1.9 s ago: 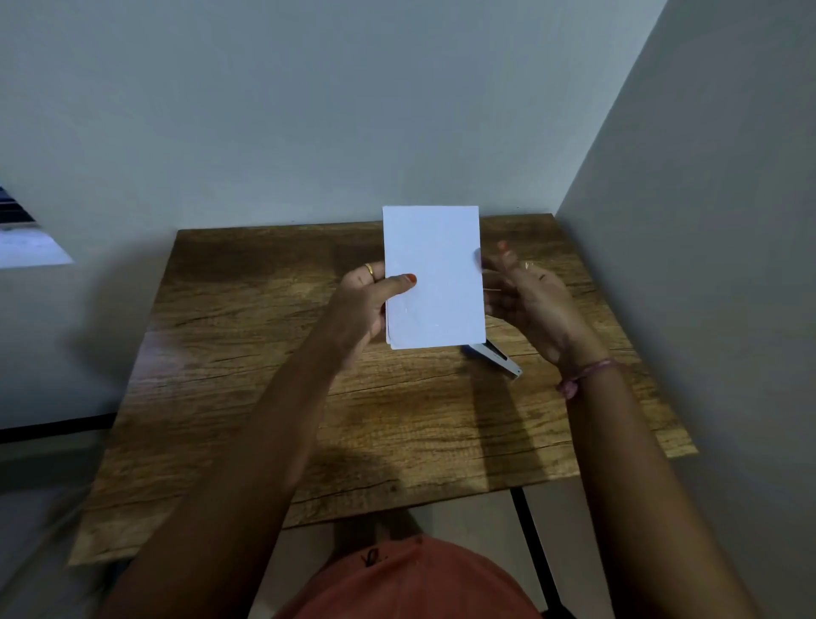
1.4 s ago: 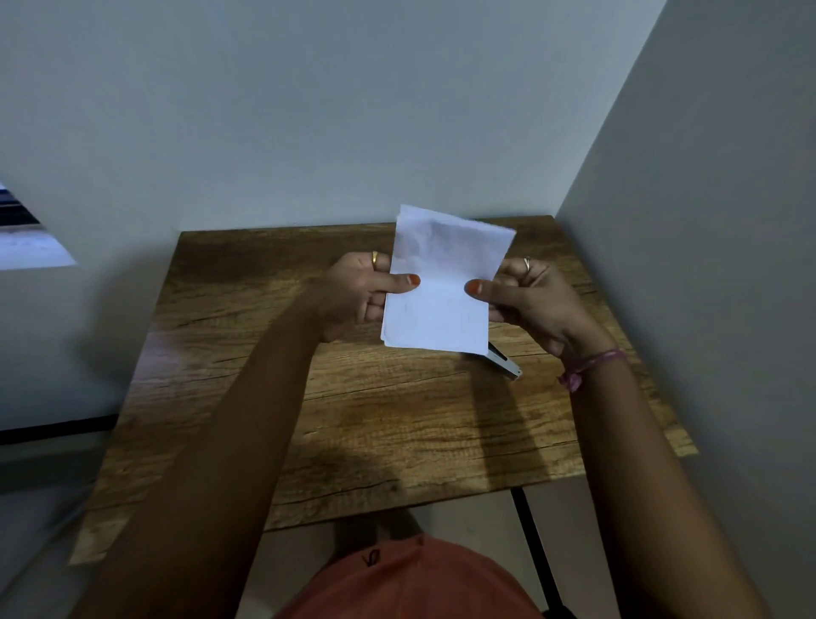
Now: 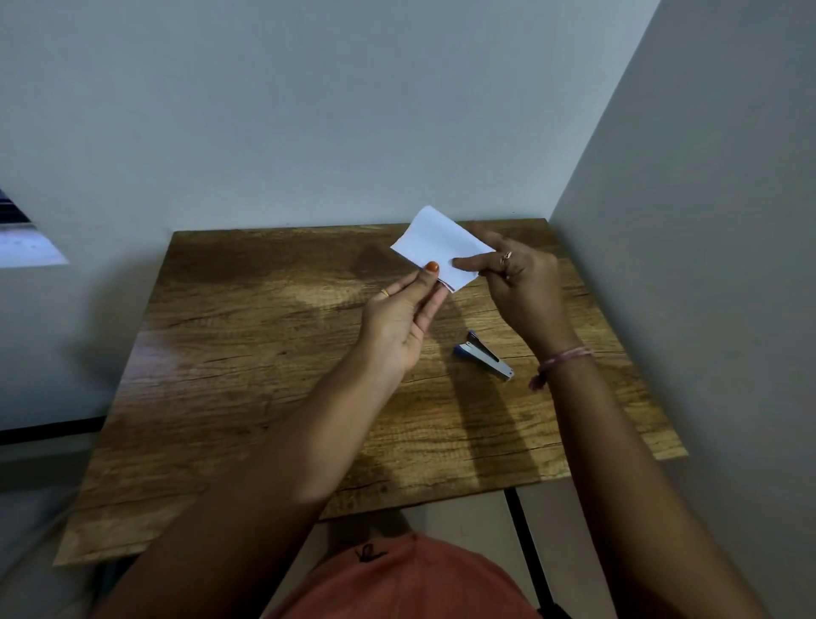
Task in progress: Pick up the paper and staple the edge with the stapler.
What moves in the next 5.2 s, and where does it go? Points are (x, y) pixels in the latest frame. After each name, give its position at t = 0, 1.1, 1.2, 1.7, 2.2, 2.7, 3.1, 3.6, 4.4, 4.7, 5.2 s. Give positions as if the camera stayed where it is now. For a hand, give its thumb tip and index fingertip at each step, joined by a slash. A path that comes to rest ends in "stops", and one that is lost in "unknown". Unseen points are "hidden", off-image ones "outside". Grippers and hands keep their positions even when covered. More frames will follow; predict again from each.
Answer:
folded white paper: (441, 248) (460, 259) (463, 259) (475, 236) (466, 242) (407, 249) (425, 250) (455, 252) (450, 252) (446, 244) (447, 237)
small blue and silver stapler: (483, 356) (483, 356) (483, 356) (483, 356) (483, 356) (483, 356) (472, 348) (470, 309) (461, 303) (456, 296) (453, 291)
left hand: (437, 275)/(432, 272) (433, 297)/(432, 272) (434, 297)/(431, 271) (452, 283)/(449, 281) (448, 283)/(444, 283) (398, 287)/(390, 286) (415, 288)/(407, 287) (438, 289)/(431, 282) (464, 284)/(447, 273) (461, 272)/(444, 264) (448, 266)/(448, 257)
right hand: (492, 262)/(463, 256) (480, 297)/(472, 284) (476, 297)/(468, 283) (454, 277)/(461, 279) (473, 263)/(476, 267) (513, 287)/(510, 287) (460, 338)/(456, 335) (470, 283)/(450, 288) (452, 278)/(441, 279) (448, 272)/(436, 272) (443, 266)/(439, 268)

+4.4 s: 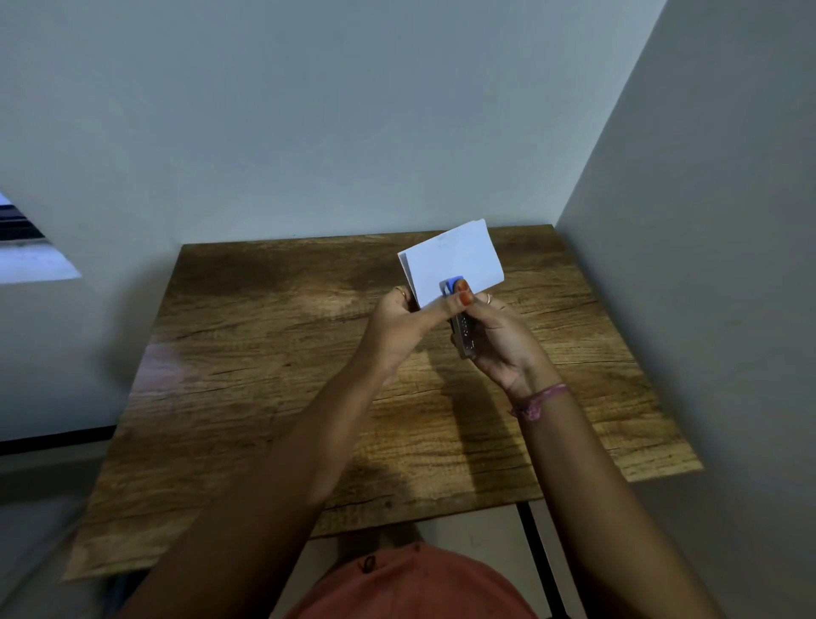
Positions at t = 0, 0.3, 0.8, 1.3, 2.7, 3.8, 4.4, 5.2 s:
folded white paper: (451, 264) (448, 257) (448, 250) (436, 255) (421, 260) (413, 265) (417, 269) (421, 300)
small blue and silver stapler: (460, 319) (455, 312) (452, 308) (479, 304) (457, 305) (450, 311) (460, 313) (471, 328)
left hand: (466, 297)/(449, 285) (462, 285)/(446, 276) (449, 279)/(449, 269) (416, 277)/(423, 264) (437, 287)/(440, 272) (450, 284)/(444, 265) (387, 281)/(386, 278) (394, 275)/(401, 265)
right hand: (454, 290)/(443, 291) (449, 285)/(438, 284) (444, 279)/(440, 281) (482, 271)/(468, 275) (457, 277)/(442, 278) (443, 280)/(445, 288) (467, 281)/(451, 283) (464, 301)/(451, 310)

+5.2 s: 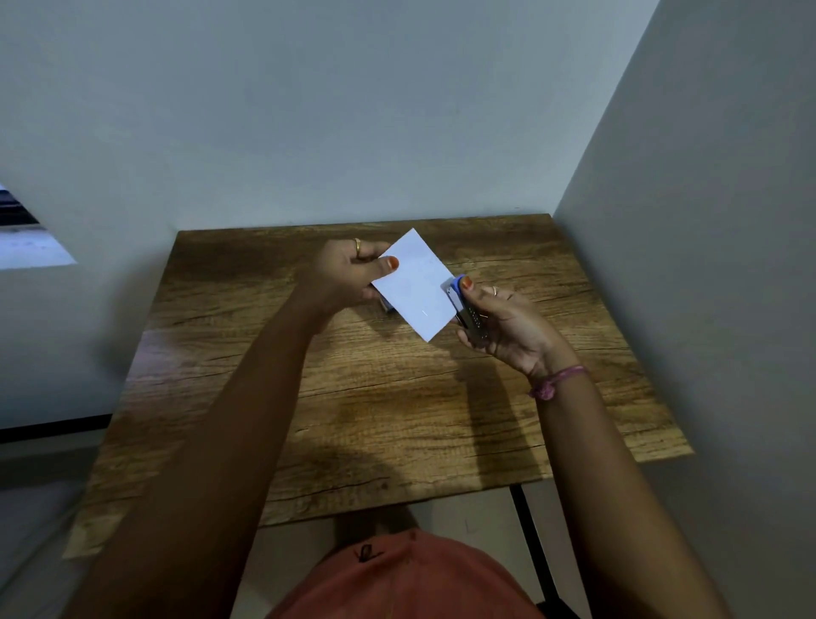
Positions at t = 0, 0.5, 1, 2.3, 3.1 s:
folded white paper: (418, 285) (421, 263) (421, 260) (422, 255) (336, 291)
small blue and silver stapler: (467, 310) (463, 304) (457, 305) (450, 302) (462, 307)
left hand: (391, 260)/(398, 250) (424, 262)/(427, 260) (436, 278)/(431, 276) (423, 294)/(423, 280) (332, 311)/(319, 302)
right hand: (461, 285)/(447, 295) (458, 276)/(448, 284) (454, 282)/(447, 287) (444, 269)/(440, 279) (457, 320)/(468, 304)

